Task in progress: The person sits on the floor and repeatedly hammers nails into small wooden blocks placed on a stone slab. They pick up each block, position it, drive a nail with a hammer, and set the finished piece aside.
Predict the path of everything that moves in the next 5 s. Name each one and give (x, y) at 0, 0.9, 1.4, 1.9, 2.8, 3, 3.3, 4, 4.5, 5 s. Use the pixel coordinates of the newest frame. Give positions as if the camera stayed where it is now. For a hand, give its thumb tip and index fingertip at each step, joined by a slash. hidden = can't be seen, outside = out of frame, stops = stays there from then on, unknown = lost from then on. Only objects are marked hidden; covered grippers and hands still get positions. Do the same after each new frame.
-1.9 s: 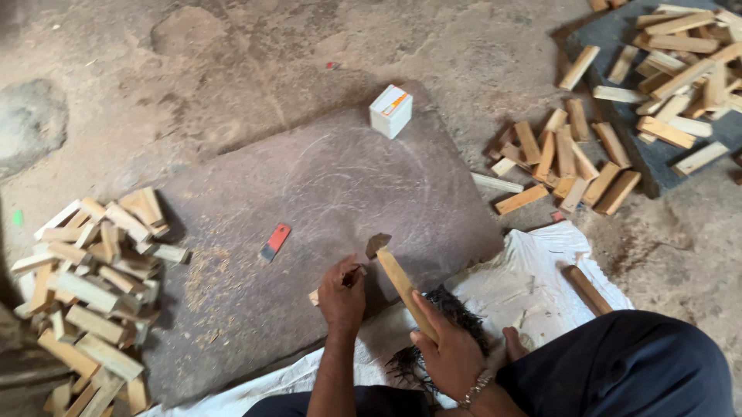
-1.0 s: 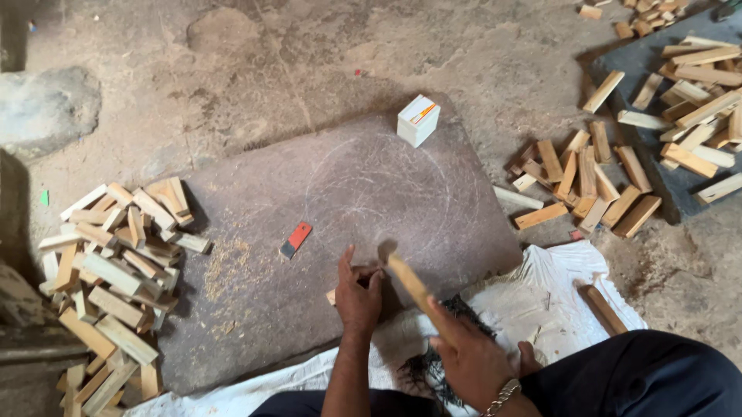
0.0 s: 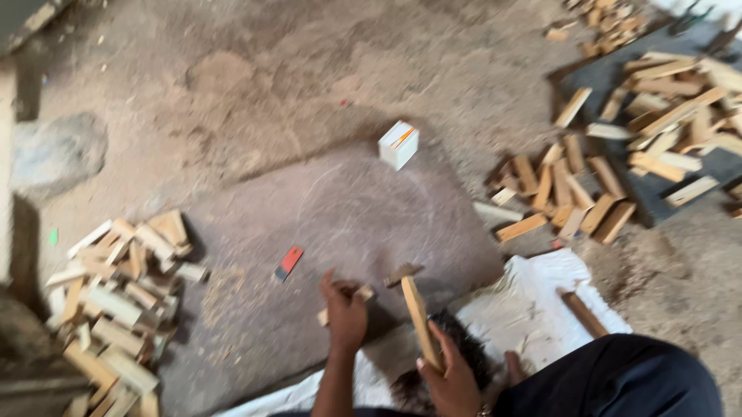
wooden-handled hammer: (417, 315) (428, 301) (437, 315) (438, 314) (441, 309) (423, 310) (416, 317) (426, 323) stops
small wooden block: (345, 305) (539, 207) stops
small wooden block: hidden outside outside outside (364, 293) (351, 298) stops
thin dark nail: hidden hidden hidden hidden hidden hidden hidden hidden (399, 365) (370, 315)
left hand: (357, 293)/(331, 269) (477, 256)/(459, 240) outside outside (352, 310)/(347, 296) (411, 365)/(408, 358) (421, 376)/(417, 367) (416, 372)/(410, 370) (398, 358)/(394, 351) (372, 314)/(372, 308)
right hand: (419, 355)/(431, 313) (430, 346)/(437, 332) (435, 338)/(435, 337) (436, 340)/(437, 336) (434, 351)/(453, 322) (421, 347)/(439, 309) (417, 358)/(430, 325) stops

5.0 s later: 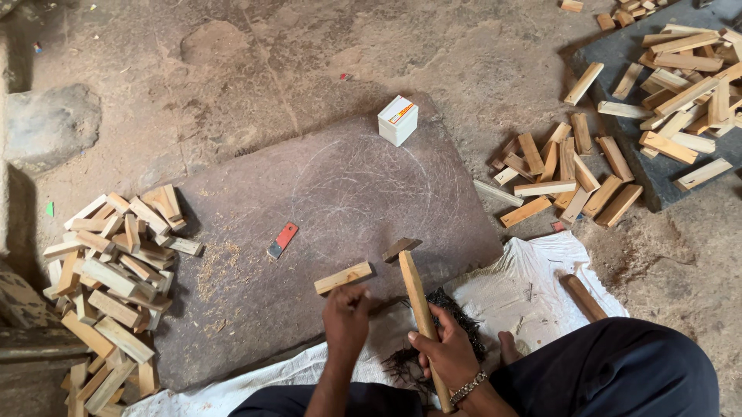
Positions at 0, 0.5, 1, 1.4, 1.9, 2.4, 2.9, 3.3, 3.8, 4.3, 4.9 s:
wooden-handled hammer: (419, 301) (420, 303) (421, 303) (409, 293) (402, 283) (398, 289) (394, 293) (399, 295) (404, 292) (433, 289) (432, 290)
thin dark nail: (363, 294) (359, 266) (361, 267) (362, 267) hidden hidden hidden hidden hidden hidden hidden
left hand: (365, 293)/(365, 287) (359, 267)/(359, 259) (362, 265)/(362, 260) (367, 267)/(363, 258) (369, 269)/(351, 246) (369, 270)/(348, 244) (354, 271)/(334, 239) (355, 270)/(334, 239) (356, 270)/(334, 241) (340, 284)/(336, 265) (359, 300)/(359, 273)
right hand: (411, 336)/(424, 307) (411, 335)/(424, 311) (411, 335)/(424, 311) (412, 334)/(424, 295) (409, 330)/(417, 290) (410, 336)/(413, 294) (407, 334)/(412, 300) (409, 335)/(415, 302) (417, 334)/(421, 295) (421, 320)/(444, 289) (421, 319)/(442, 291)

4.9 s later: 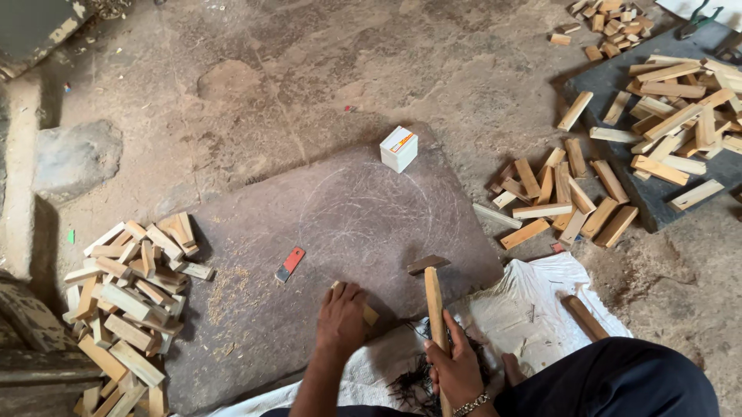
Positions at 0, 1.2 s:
wooden-handled hammer: (436, 313) (420, 315)
left hand: (364, 323)/(364, 297) (408, 354)/(406, 354)

